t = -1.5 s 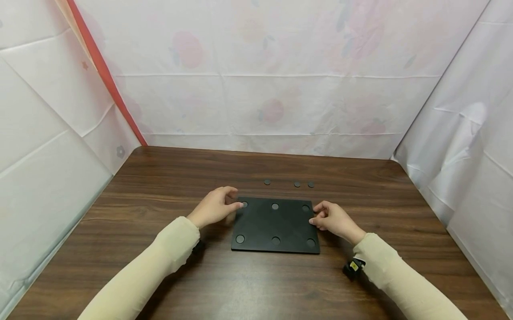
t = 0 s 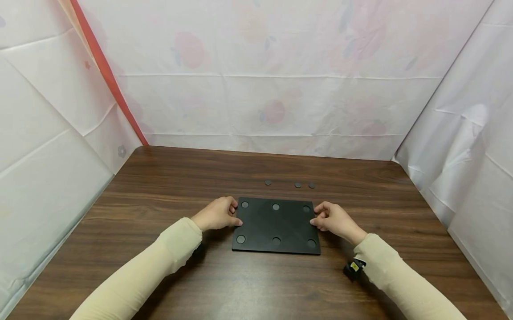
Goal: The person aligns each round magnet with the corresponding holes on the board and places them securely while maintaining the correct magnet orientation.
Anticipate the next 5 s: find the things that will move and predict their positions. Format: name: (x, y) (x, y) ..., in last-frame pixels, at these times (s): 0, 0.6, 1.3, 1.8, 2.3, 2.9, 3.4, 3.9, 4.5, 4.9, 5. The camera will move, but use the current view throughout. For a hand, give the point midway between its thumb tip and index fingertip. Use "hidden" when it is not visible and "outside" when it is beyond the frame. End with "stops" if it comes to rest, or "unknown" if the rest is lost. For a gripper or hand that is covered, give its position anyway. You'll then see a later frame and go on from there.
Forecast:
right hand: (306, 218) (307, 214) (304, 200) (296, 187) (285, 177) (274, 173) (269, 173) (266, 176) (262, 180) stops

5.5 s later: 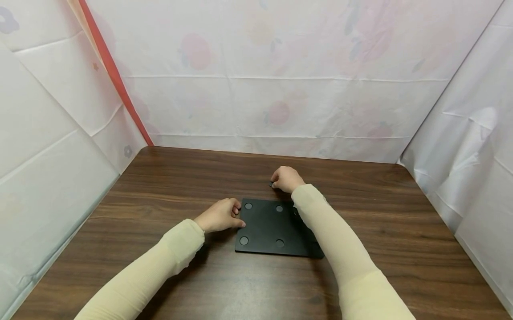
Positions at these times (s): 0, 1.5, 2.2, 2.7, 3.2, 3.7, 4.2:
round dark gray magnet: (272, 184) (275, 184) (281, 183) (285, 188) (288, 197) (290, 206) (289, 216)
right hand: (265, 185) (268, 184) (275, 185) (280, 191) (283, 200) (285, 210) (284, 220)

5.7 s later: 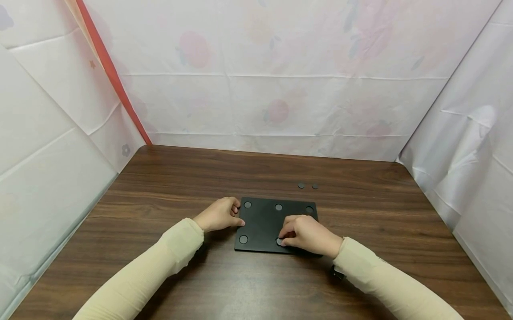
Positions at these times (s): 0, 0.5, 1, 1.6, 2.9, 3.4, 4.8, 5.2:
right hand: (273, 244) (272, 244) (272, 244) (272, 240) (299, 178) (298, 180) (296, 185) (295, 185)

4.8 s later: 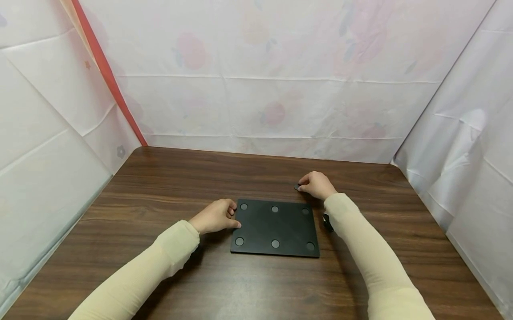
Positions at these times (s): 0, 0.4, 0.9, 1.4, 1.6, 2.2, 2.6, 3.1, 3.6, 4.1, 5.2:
round dark gray magnet: (297, 187) (297, 187) (297, 187) (297, 189) (298, 189) (303, 192) (304, 201) (307, 209) stops
right hand: (292, 187) (291, 187) (291, 187) (292, 189) (292, 189) (297, 194) (299, 203) (302, 211) stops

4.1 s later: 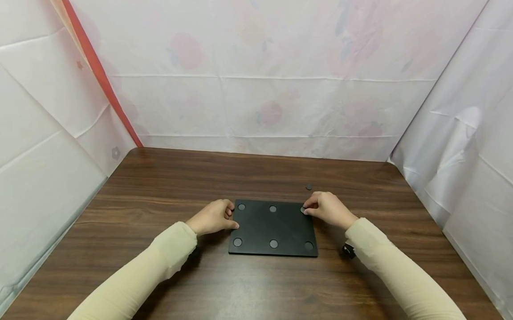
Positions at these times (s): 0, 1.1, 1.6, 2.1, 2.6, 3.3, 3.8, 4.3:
right hand: (297, 212) (298, 212) (298, 209) (302, 194) (306, 184) (308, 182) (305, 185) (304, 188)

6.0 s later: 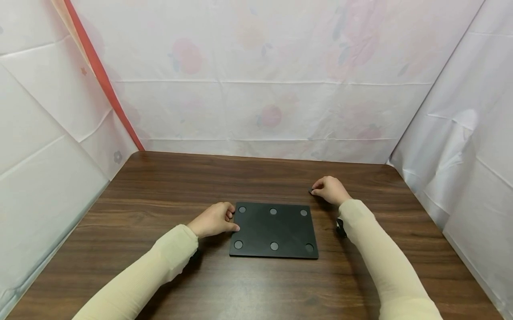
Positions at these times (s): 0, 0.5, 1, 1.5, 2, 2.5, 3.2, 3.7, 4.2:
round dark gray magnet: (311, 191) (318, 191) (321, 194) (319, 203) (315, 217) (312, 232) (309, 246) stops
right hand: (306, 192) (312, 193) (317, 197) (314, 206) (311, 219) (306, 235) (303, 247) stops

